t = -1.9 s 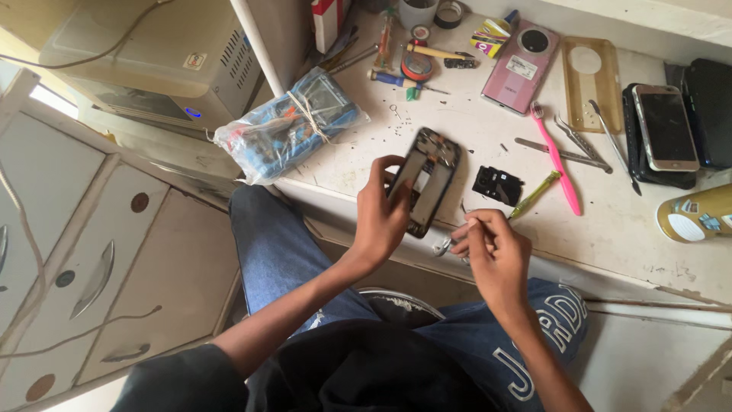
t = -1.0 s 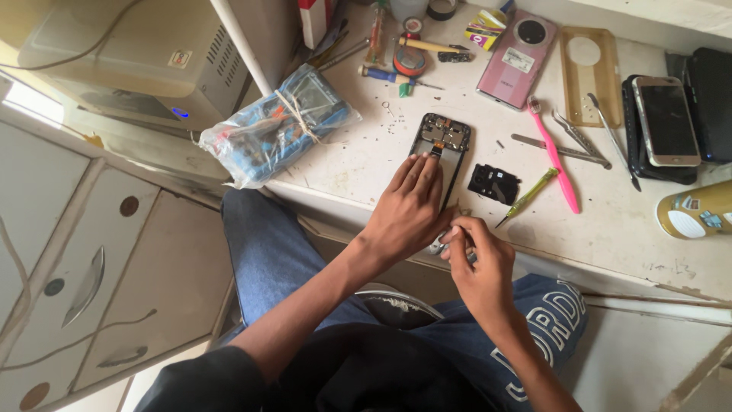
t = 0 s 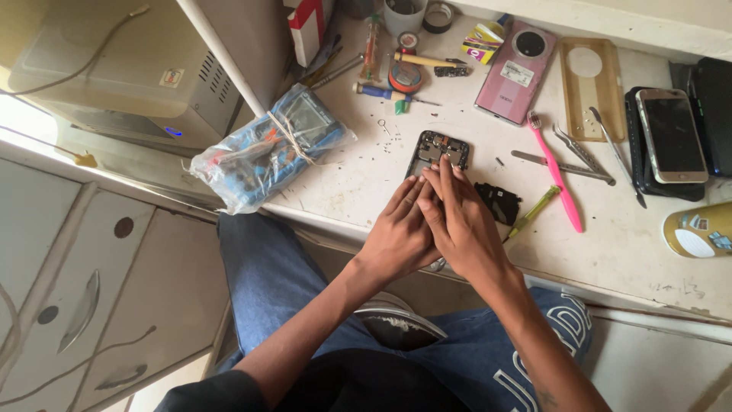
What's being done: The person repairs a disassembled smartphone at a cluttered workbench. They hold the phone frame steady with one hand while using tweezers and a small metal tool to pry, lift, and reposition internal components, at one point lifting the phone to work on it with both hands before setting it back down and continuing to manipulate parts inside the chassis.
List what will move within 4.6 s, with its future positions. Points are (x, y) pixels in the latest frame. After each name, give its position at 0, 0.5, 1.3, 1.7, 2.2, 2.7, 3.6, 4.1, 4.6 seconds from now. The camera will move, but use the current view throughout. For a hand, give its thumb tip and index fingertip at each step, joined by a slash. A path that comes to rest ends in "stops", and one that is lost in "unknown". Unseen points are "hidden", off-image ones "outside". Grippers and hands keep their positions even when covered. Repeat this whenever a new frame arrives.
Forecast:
disassembled black smartphone frame: (436, 169) (427, 180) (431, 184) (437, 183) (436, 184) (435, 185) (435, 183) (425, 192) (425, 197)
black motherboard cover plate: (501, 203) (501, 203) (487, 171) (449, 149) (447, 149) (442, 146) (437, 145) (440, 146) (443, 154)
left hand: (444, 237)/(438, 188) (437, 241)/(425, 197) (442, 233)/(429, 195) (446, 233)/(432, 194) unknown
right hand: (421, 200)/(436, 161) (440, 196)/(448, 161) (476, 192)/(497, 154) (446, 165)/(445, 139) (441, 165)/(442, 142) (434, 156)/(428, 140) (433, 160)/(432, 140) (433, 161)/(437, 133) (437, 169)/(442, 139)

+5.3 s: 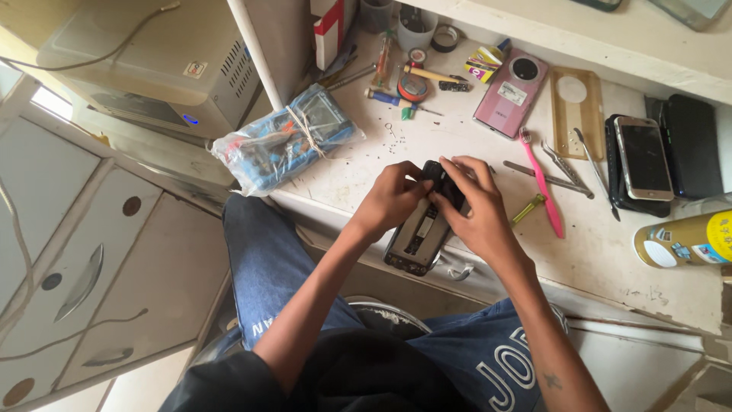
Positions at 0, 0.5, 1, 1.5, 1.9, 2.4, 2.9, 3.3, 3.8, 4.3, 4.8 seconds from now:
disassembled black smartphone frame: (427, 222) (434, 232) (447, 231) (457, 237) (465, 239) (462, 239) (459, 241) (453, 243) (440, 241) (440, 240) (449, 235)
black motherboard cover plate: (444, 183) (453, 200) (465, 194) (476, 197) (485, 197) (486, 203) (481, 207) (475, 210) (460, 209) (460, 204) (465, 201)
left hand: (429, 184)/(424, 183) (432, 208)/(438, 196) (437, 204)/(446, 184) (441, 217)/(454, 189) (440, 215)/(457, 191) (444, 217)/(457, 196) (450, 213)/(460, 206) (442, 210)/(449, 216) (430, 204)/(433, 207) (432, 200)/(439, 202) (435, 200)/(443, 205)
right hand: (434, 197)/(443, 160) (473, 198)/(469, 188) (485, 218)/(480, 187) (503, 221)/(497, 199) (513, 220)/(507, 200) (507, 220)/(507, 201) (498, 219)/(500, 201) (487, 215)/(486, 202) (468, 226)/(469, 199) (469, 225)/(467, 190) (480, 216)/(470, 202)

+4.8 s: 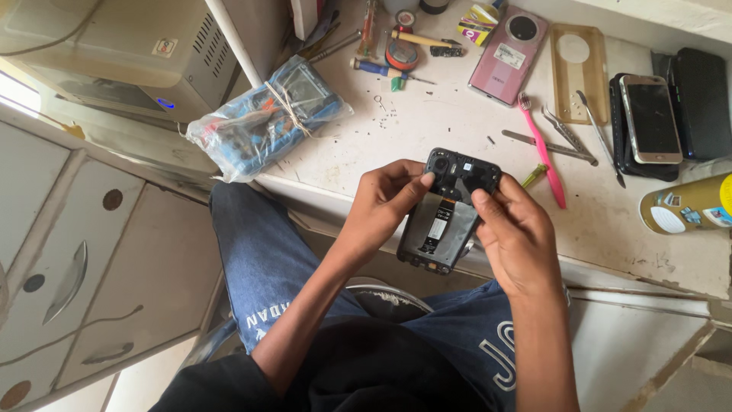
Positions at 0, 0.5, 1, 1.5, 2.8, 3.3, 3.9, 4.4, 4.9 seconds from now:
disassembled black smartphone frame: (446, 213) (442, 215) (446, 223) (445, 222) (456, 227) stops
black motherboard cover plate: (462, 176) (452, 185) (456, 193) (465, 185) (486, 185) (486, 189) stops
left hand: (430, 177)/(439, 181) (432, 185)/(433, 180) (427, 181)/(433, 196) (431, 188)/(442, 182) (449, 206)/(459, 181) (451, 206)/(465, 188) (452, 202)/(457, 200) (447, 216)/(465, 187) (439, 209)/(458, 186)
right hand: (478, 191)/(468, 177) (472, 191)/(464, 177) (479, 188)/(471, 183) (489, 183)/(478, 180) (474, 189)/(486, 172) (475, 192)/(485, 177) (467, 193)/(481, 177) (469, 200)/(486, 180) (462, 199)/(483, 182)

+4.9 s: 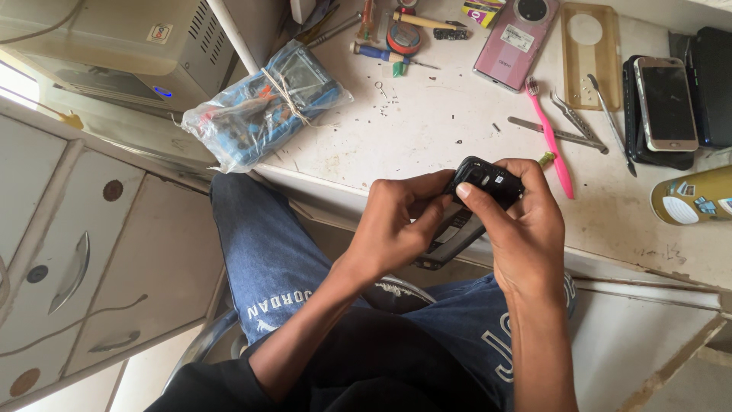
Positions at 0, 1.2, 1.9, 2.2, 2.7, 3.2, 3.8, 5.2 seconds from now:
disassembled black smartphone frame: (462, 221) (451, 218) (443, 226) (441, 210) (441, 208) (439, 214) (441, 216) (443, 221)
black motherboard cover plate: (487, 182) (468, 175) (461, 174) (452, 158) (477, 144) (454, 164) (453, 172) (457, 182)
left hand: (441, 199)/(461, 176) (438, 189)/(450, 165) (456, 204)/(457, 163) (447, 183)/(449, 150) (445, 187)/(444, 154) (434, 178)/(447, 160) (438, 183)/(450, 162) (442, 188)/(450, 166)
right hand: (465, 189)/(487, 171) (458, 199)/(481, 152) (464, 201)/(470, 150) (456, 175)/(461, 140) (491, 149)/(491, 142) (455, 184)/(458, 156) (451, 192)/(450, 162) (454, 197)/(461, 163)

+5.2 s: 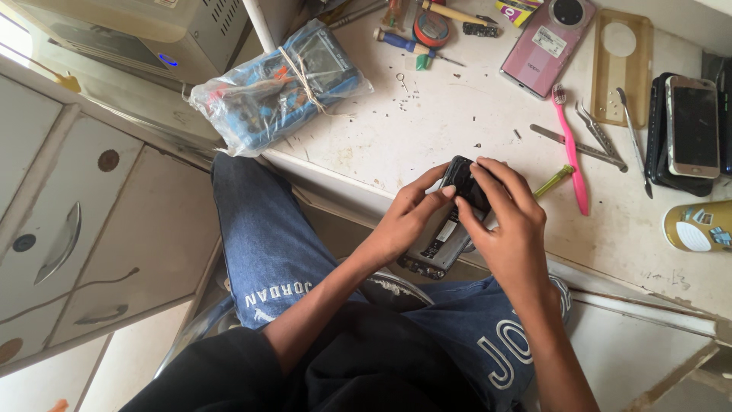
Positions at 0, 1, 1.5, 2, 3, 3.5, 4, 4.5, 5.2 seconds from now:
disassembled black smartphone frame: (447, 222) (452, 219) (451, 220) (453, 223) (459, 226) stops
black motherboard cover plate: (467, 184) (471, 185) (470, 186) (471, 195) (472, 201) (474, 203) (477, 203) (481, 201) (482, 198)
left hand: (450, 189)/(460, 166) (438, 190)/(453, 177) (438, 189)/(454, 182) (447, 189)/(459, 185) (453, 201)/(462, 194) stops
right hand: (463, 199)/(474, 165) (489, 208)/(486, 195) (489, 205)/(487, 195) (497, 196)/(486, 185) (479, 193)/(474, 187) (481, 187)/(477, 186) (482, 185)/(477, 183) (467, 193)/(469, 188) (462, 201)/(468, 193)

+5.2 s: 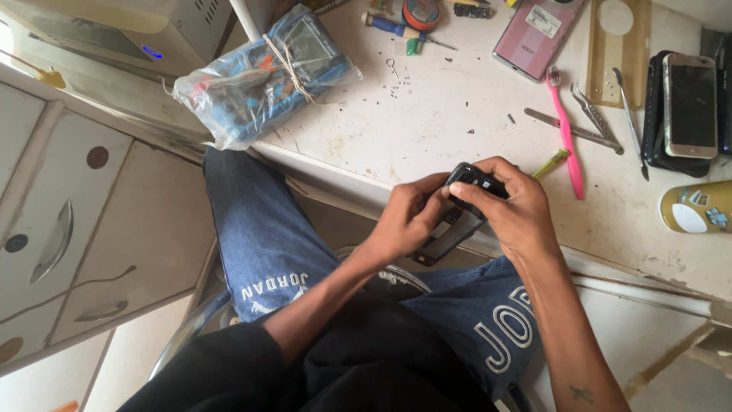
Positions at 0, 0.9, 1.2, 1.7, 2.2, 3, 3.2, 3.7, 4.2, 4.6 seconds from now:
disassembled black smartphone frame: (457, 219) (451, 214) (451, 215) (452, 217) (453, 217) (452, 219) (451, 217) (444, 191) (430, 164) (432, 165)
black motherboard cover plate: (478, 185) (463, 178) (463, 180) (468, 180) (474, 181) (468, 179) (469, 179) (455, 148) (443, 122) (447, 123)
left hand: (446, 191)/(458, 183) (437, 203)/(456, 160) (438, 203)/(454, 160) (438, 190)/(457, 164) (450, 197)/(464, 171) (442, 200)/(452, 173) (444, 192)/(457, 164) (426, 154)/(438, 139) (419, 122)/(415, 85) (421, 139)/(434, 102)
right hand: (457, 189)/(464, 181) (451, 194)/(465, 150) (451, 195)/(463, 152) (450, 192)/(462, 159) (453, 193)/(462, 165) (454, 188)/(466, 166) (452, 190)/(460, 166) (519, 178)/(514, 163) (539, 177)/(542, 169) (514, 191)/(513, 172)

